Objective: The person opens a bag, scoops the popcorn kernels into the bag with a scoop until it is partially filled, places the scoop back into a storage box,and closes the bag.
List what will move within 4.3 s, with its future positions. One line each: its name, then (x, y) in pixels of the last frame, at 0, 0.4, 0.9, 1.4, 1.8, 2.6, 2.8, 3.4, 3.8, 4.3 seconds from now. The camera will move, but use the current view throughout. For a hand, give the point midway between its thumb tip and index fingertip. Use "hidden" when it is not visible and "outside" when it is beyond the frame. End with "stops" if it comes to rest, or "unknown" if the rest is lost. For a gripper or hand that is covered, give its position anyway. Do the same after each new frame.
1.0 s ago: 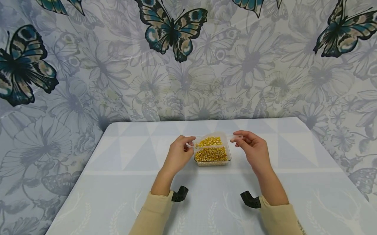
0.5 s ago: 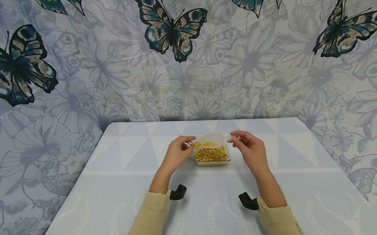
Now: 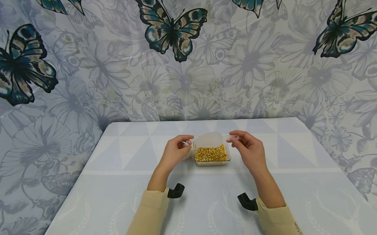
translucent plastic scoop: (210, 140) (213, 138) (224, 135) (227, 142) (226, 145) (217, 147) (217, 148) (217, 148) (217, 147) (217, 144)
left hand: (192, 142) (190, 141) (185, 138) (182, 138) stops
right hand: (232, 136) (237, 134) (246, 132) (249, 136) (246, 140) (231, 146) (230, 146) (232, 146) (233, 147) (235, 144)

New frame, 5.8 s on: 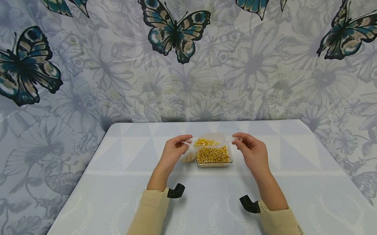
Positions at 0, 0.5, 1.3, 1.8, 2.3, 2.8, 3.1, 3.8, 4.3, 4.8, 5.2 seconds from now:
translucent plastic scoop: (212, 140) (210, 141) (213, 140) (227, 136) (227, 144) (228, 147) (226, 149) (223, 150) stops
right hand: (235, 138) (230, 140) (234, 138) (249, 135) (246, 140) (245, 143) (242, 145) (238, 149) (236, 150) (238, 150) (239, 148)

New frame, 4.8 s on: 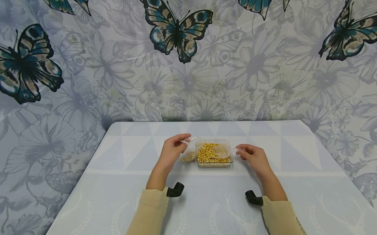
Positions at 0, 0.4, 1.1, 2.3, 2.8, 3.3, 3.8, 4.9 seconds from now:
translucent plastic scoop: (222, 151) (221, 149) (223, 144) (220, 140) (217, 140) stops
right hand: (238, 150) (240, 148) (244, 144) (243, 139) (241, 138) stops

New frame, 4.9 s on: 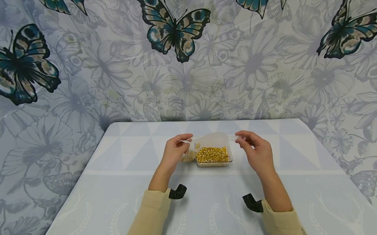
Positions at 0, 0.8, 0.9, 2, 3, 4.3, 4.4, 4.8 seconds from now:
translucent plastic scoop: (214, 140) (226, 145) (225, 147) (222, 151) (220, 152) (220, 147) (220, 146) (221, 143)
right hand: (238, 137) (245, 140) (244, 141) (237, 148) (235, 150) (240, 146) (240, 146) (242, 143)

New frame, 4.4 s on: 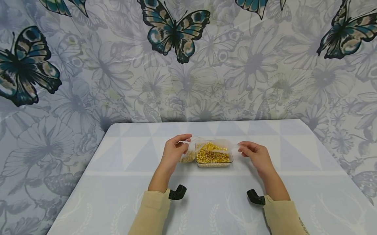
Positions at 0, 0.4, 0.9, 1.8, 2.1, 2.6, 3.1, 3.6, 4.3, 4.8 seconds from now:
translucent plastic scoop: (220, 147) (222, 144) (223, 139) (217, 140) (215, 140) (213, 141) (212, 142) (213, 142) (214, 142) (218, 140)
right hand: (241, 146) (243, 144) (246, 140) (240, 140) (238, 140) (235, 140) (235, 138) (235, 138) (236, 138) (242, 136)

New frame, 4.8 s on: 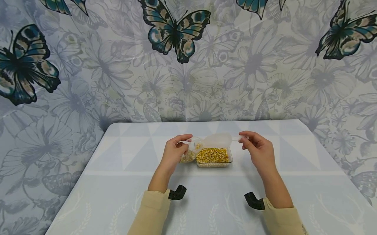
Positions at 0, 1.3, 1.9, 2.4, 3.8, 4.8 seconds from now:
translucent plastic scoop: (218, 140) (224, 146) (221, 149) stops
right hand: (242, 136) (241, 141) (237, 144) (236, 146) (233, 150) (234, 149)

